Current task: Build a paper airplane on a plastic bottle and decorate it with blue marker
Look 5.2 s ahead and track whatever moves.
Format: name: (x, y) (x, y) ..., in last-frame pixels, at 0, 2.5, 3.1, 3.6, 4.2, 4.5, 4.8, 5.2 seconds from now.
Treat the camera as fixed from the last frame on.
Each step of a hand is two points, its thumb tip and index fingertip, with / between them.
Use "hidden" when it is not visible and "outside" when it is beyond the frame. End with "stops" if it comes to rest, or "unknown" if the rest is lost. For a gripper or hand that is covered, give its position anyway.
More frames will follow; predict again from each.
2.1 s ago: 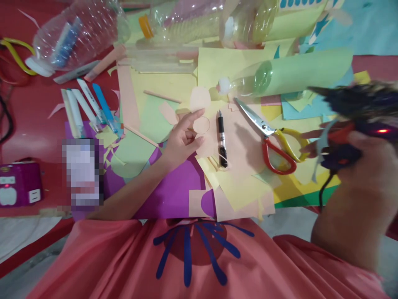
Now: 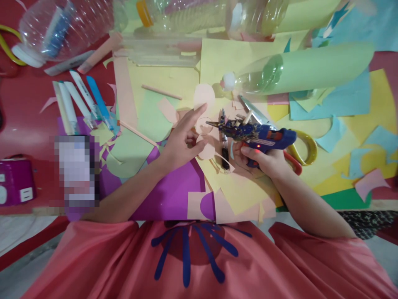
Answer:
dark blue hot glue gun: (256, 137) (378, 145) (362, 145) stops
plastic bottle wrapped in green paper: (297, 71) (297, 71) (297, 71) (295, 81) (277, 127) (274, 130) (274, 131) (281, 129)
peach paper propeller with round centre: (205, 124) (200, 122) (201, 122) (194, 121) (198, 123) (199, 124) (200, 122) (201, 126)
left hand: (212, 144)/(210, 106) (203, 138)/(204, 103) (203, 137)/(202, 103) (201, 134)/(192, 98) (203, 139)/(197, 102) (205, 141)/(200, 104) (205, 142)/(204, 107) (196, 135)/(197, 102)
right hand: (238, 148)/(242, 153) (363, 151)/(362, 141) (346, 104)/(353, 89) (259, 105)/(264, 68) (243, 139)/(240, 116) (239, 141)/(232, 121) (237, 144)/(235, 121) (239, 140)/(245, 110)

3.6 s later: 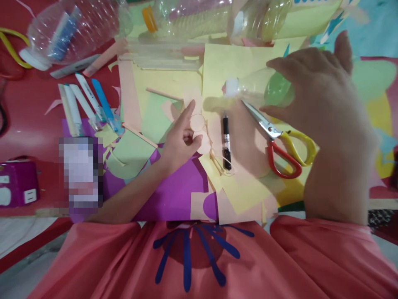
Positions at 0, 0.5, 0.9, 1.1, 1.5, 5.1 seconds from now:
plastic bottle wrapped in green paper: (295, 85) (279, 129) (277, 131) (277, 132) (284, 130) (285, 124)
peach paper propeller with round centre: (198, 123) (201, 124) (203, 125) (204, 123) (205, 127) (200, 124)
left hand: (204, 135)/(196, 101) (207, 140)/(201, 104) (209, 142)/(204, 106) (209, 143)/(207, 109) (200, 136)/(202, 104) (180, 131)/(198, 107)
right hand: (260, 107)/(265, 72) (245, 140)/(242, 117) (241, 142)/(235, 122) (239, 145)/(237, 122) (242, 141)/(247, 112) (237, 126)/(239, 106)

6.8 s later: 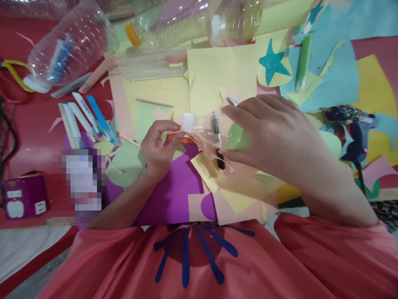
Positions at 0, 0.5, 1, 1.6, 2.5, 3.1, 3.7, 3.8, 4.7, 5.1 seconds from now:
plastic bottle wrapped in green paper: (256, 136) (255, 134) (235, 143) (226, 146) (222, 154) (231, 130) (207, 77) (208, 79) (210, 77) (213, 75)
peach paper propeller with round centre: (186, 135) (186, 137) (176, 146) (170, 145) (169, 159) (174, 160) (188, 146) (185, 145) (198, 149) (200, 149)
black marker pen: (218, 141) (218, 141) (218, 141) (218, 141) (218, 141) (218, 141) (218, 141) (222, 146) (249, 97) (249, 97)
left hand: (180, 133)/(179, 131) (187, 139)/(184, 117) (157, 147)/(183, 117) (154, 135)/(180, 120) (142, 136)/(191, 138) (185, 141)/(185, 116) (188, 137)/(176, 109) (180, 134)/(171, 109) (190, 145)/(191, 141) (189, 141)/(188, 146)
right hand: (221, 144)/(221, 124) (219, 145)/(221, 126) (209, 148)/(205, 130) (202, 152)/(201, 135) (199, 160)/(194, 141) (210, 141)/(196, 133) (214, 132)/(218, 128) (216, 138)/(216, 133) (219, 147)/(216, 148) (212, 154)/(209, 146)

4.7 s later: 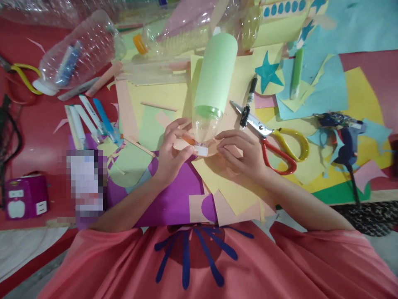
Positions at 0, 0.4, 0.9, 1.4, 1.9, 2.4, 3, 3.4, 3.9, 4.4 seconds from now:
plastic bottle wrapped in green paper: (213, 85) (215, 83) (213, 82) (199, 86) (202, 81) (202, 67) stops
peach paper propeller with round centre: (200, 150) (202, 151) (208, 151) (208, 153) (207, 151) (208, 136) stops
peach paper propeller strip: (164, 120) (164, 120) (164, 120) (164, 120) (164, 120) (173, 127) (185, 135) (209, 156) (207, 155) (204, 154)
left hand: (193, 147)/(193, 143) (192, 143)/(190, 148) (202, 153)/(203, 150) (202, 154)/(203, 149) (204, 153)/(203, 146) (171, 133)/(168, 126) (173, 138)/(177, 139) (202, 159)/(208, 164) (211, 162)/(204, 166) (195, 142)/(195, 146)
right hand: (220, 149)/(217, 150) (213, 155)/(210, 148) (216, 154)/(217, 150) (214, 153)/(213, 148) (211, 153)/(212, 146) (221, 169)/(221, 170) (209, 161)/(202, 153) (215, 149)/(208, 149) (213, 153)/(205, 146) (214, 160)/(203, 159)

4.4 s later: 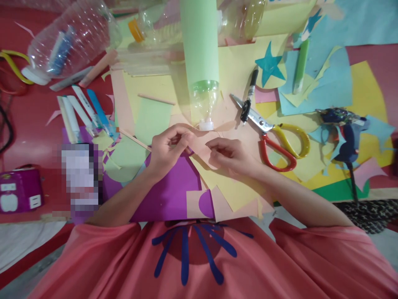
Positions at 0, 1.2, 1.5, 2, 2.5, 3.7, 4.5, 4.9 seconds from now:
left hand: (192, 136)/(193, 141) (206, 147)/(194, 155) (207, 148)/(192, 158) (203, 144)/(193, 155) (208, 147)/(191, 157) (204, 150)/(199, 154) (201, 147)/(192, 160) (200, 148)/(194, 158)
right hand: (213, 155)/(201, 154) (208, 154)/(205, 146) (206, 149)/(212, 153) (206, 147)/(215, 153) (203, 151)/(215, 155) (208, 148)/(212, 147) (208, 149)/(217, 135) (210, 146)/(215, 135)

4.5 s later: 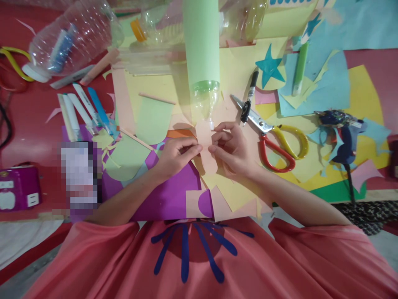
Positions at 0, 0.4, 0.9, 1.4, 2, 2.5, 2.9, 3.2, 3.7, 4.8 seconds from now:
left hand: (201, 146)/(192, 159) (200, 147)/(194, 158) (195, 143)/(198, 145) (205, 147)/(205, 143) (206, 151)/(208, 139) (209, 153)/(200, 160) (209, 152)/(195, 162) (207, 152)/(193, 162) (205, 149)/(192, 160) (205, 144)/(192, 159)
right hand: (208, 149)/(217, 135) (211, 145)/(216, 134) (206, 157)/(204, 143) (205, 156)/(206, 148) (213, 142)/(215, 136) (214, 140)/(218, 150) (215, 140)/(220, 152) (216, 138)/(222, 151) (218, 136)/(220, 147) (205, 145)/(215, 151)

